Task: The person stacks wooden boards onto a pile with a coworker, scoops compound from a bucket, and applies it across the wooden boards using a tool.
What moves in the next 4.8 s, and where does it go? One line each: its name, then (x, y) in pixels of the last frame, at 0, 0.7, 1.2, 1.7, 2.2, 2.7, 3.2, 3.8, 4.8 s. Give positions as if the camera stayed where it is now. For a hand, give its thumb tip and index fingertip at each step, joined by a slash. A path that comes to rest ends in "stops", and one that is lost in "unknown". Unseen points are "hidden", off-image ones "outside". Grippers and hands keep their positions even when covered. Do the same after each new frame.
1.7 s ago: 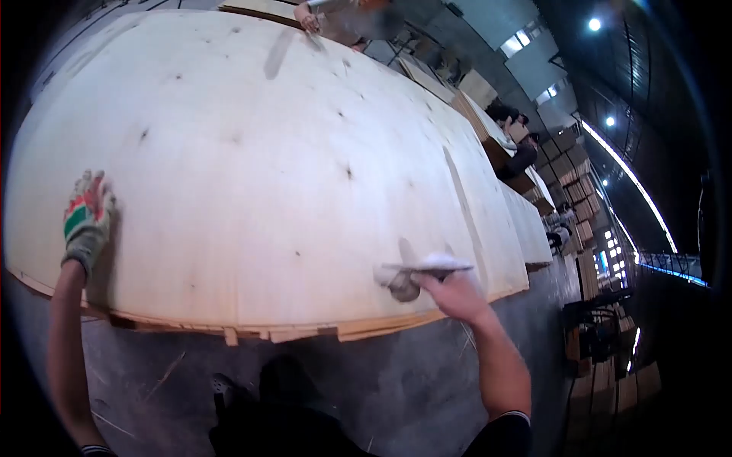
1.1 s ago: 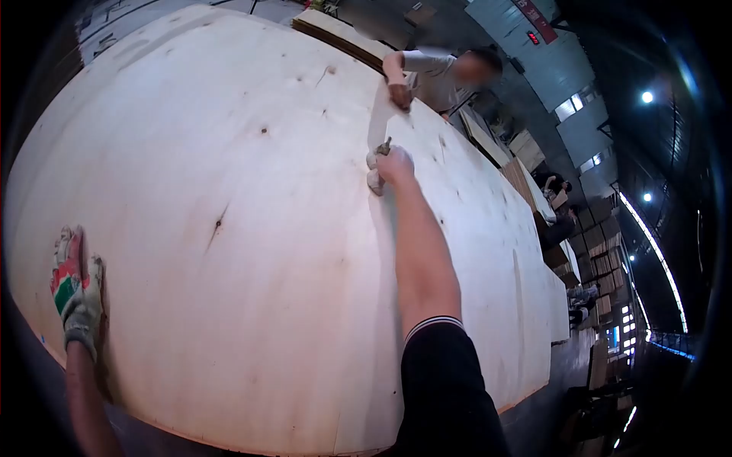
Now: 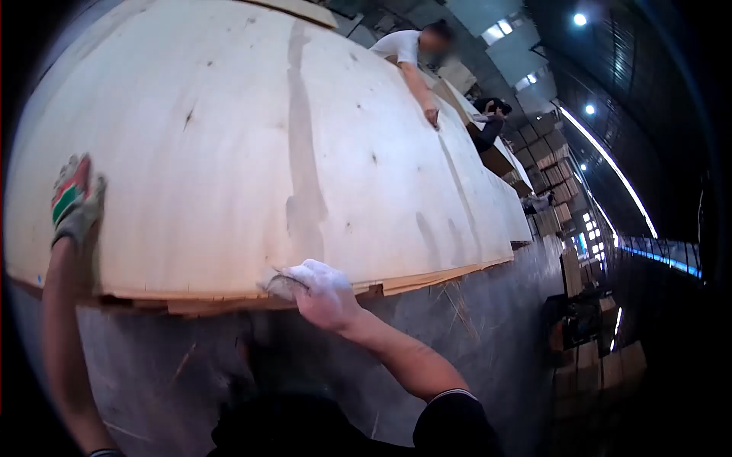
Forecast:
metal putty scraper with filler compound: (286, 281) (381, 165) (127, 152) (78, 222) hidden (94, 56) hidden hidden (105, 3)
left hand: (87, 180)/(74, 162) (53, 187)/(43, 172) unknown
right hand: (303, 278)/(299, 268) (373, 166)/(373, 161) (117, 158)/(126, 153) (78, 219)/(77, 213) unknown

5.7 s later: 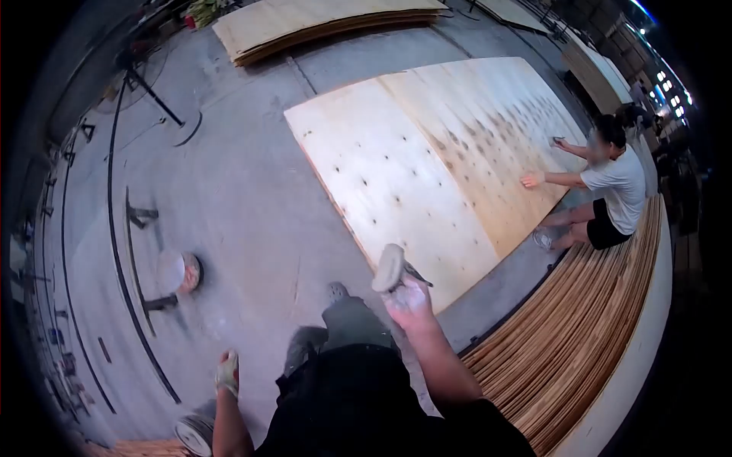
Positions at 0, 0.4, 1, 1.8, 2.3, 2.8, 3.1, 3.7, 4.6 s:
metal putty scraper with filler compound: (398, 270) (312, 109) (319, 103) (408, 125) (448, 164) (382, 89) (389, 82) (413, 65) (473, 96)
left hand: (231, 353)/(232, 353) (169, 296)/(173, 294) (254, 35)/(254, 38) (443, 97)/(453, 95) (441, 104)/(444, 99) (445, 100)/(446, 97) (444, 103)/(448, 102) (467, 74)/(478, 76) (481, 75)/(492, 79)
right hand: (405, 272)/(396, 258) (314, 109)/(312, 108) (319, 102)/(325, 102) (409, 122)/(408, 129) (443, 163)/(446, 165) (380, 87)/(381, 91) (386, 80)/(391, 84) (414, 63)/(413, 67) (472, 93)/(473, 96)

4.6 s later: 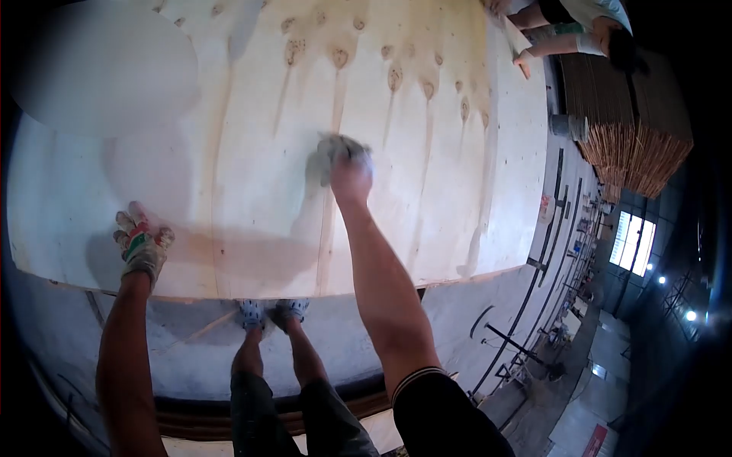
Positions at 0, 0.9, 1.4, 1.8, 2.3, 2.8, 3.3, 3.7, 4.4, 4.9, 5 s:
metal putty scraper with filler compound: (343, 152) (270, 226) (419, 304) (426, 298) (421, 292) (429, 306) (429, 297) stops
left hand: (161, 232)/(132, 205) (158, 223)/(134, 204) (350, 330)/(342, 309) (421, 323)/(416, 312) (407, 307)/(411, 308) (422, 329)/(422, 322) (423, 321)/(423, 317) (410, 313)/(414, 310) (421, 319)/(425, 317) (417, 297)/(418, 299) (423, 310)/(422, 308)
right hand: (344, 161)/(343, 151) (275, 241)/(278, 231) (415, 317)/(423, 301) (422, 307)/(427, 295) (409, 297)/(414, 289) (420, 310)/(430, 299) (422, 305)/(429, 294) (413, 301)/(419, 293) (417, 302)/(424, 291) (414, 291)/(419, 287) (421, 296)/(429, 291)

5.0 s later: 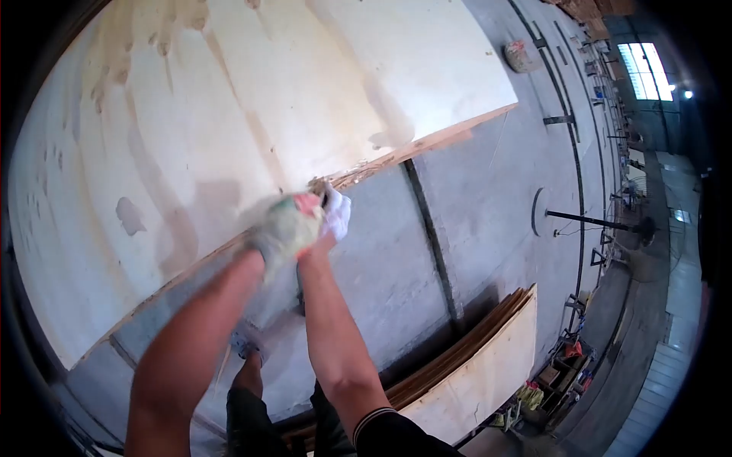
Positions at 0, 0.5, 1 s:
metal putty scraper with filler compound: (325, 197) (429, 246) (406, 211)
left hand: (315, 216)/(322, 214) (368, 165)/(356, 141) (318, 221)/(313, 206)
right hand: (321, 199)/(328, 188) (428, 242)/(428, 237) (404, 209)/(403, 199)

